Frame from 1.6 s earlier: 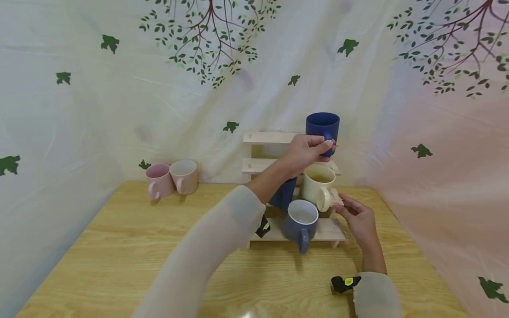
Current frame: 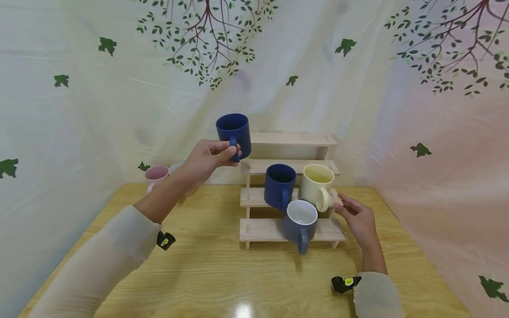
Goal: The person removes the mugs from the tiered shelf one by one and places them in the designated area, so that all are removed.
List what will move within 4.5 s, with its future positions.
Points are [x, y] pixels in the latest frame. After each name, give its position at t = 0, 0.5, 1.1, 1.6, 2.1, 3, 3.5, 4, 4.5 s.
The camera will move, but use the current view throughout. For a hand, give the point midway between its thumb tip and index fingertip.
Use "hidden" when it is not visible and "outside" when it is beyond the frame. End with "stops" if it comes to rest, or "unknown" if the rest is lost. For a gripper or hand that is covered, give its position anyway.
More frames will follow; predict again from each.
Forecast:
dark blue mug: [234, 134] [211, 140] [206, 157] [207, 169] [207, 176] [207, 180] stops
left hand: [239, 151] [217, 155] [211, 169] [210, 179] [210, 185] [210, 192] [208, 192] [206, 185] [224, 186]

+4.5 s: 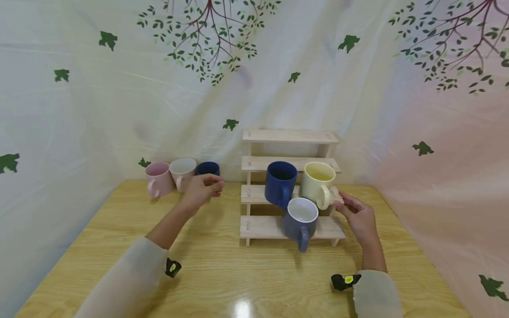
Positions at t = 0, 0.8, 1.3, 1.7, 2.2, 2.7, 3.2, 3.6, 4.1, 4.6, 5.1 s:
dark blue mug: [281, 182] [281, 182] [281, 182] [281, 182] [281, 182] [281, 182] [280, 183] [277, 184] [272, 186] [255, 186] [227, 182]
left hand: [224, 183] [258, 194] [276, 200] [285, 202] [290, 201] [291, 197] [285, 198] [276, 197] [263, 195] [244, 196] [216, 195]

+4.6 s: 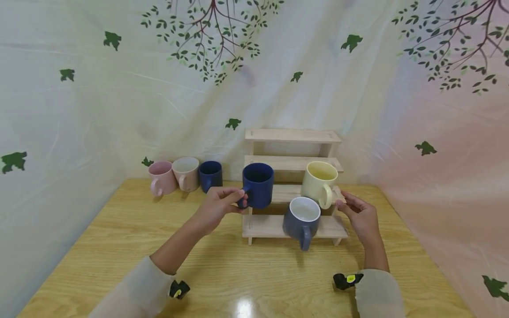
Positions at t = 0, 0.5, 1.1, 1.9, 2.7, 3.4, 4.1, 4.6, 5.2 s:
dark blue mug: [258, 185] [230, 181] [196, 178] [157, 191] [148, 202] [145, 204] stops
left hand: [246, 195] [218, 193] [186, 193] [150, 204] [140, 211] [137, 212] [135, 215] stops

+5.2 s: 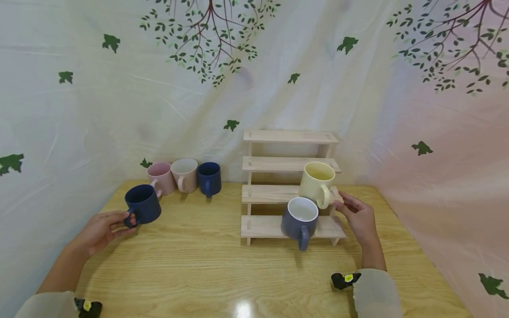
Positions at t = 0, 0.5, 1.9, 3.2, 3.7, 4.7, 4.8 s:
left hand: [133, 216] [129, 210] [184, 186] [254, 186] [282, 191] [320, 196] [321, 197]

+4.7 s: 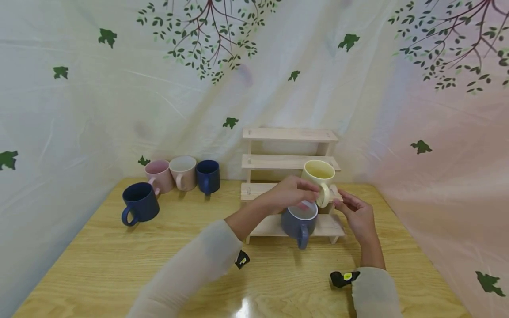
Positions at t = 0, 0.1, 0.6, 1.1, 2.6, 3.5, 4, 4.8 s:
pale yellow mug: [318, 179] [318, 179] [318, 179] [319, 179] [324, 178] [297, 168] [275, 163] [232, 162]
left hand: [320, 195] [322, 195] [328, 198] [331, 196] [326, 190] [295, 181] [273, 176] [227, 176]

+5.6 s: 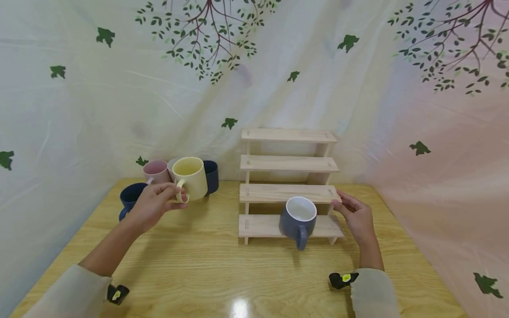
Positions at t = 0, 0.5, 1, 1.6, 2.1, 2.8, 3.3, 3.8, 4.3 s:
pale yellow mug: [190, 178] [181, 190] [181, 200] [174, 203] stops
left hand: [183, 192] [174, 201] [173, 210] [167, 213] [164, 214] [163, 214] [163, 214] [165, 200] [187, 200]

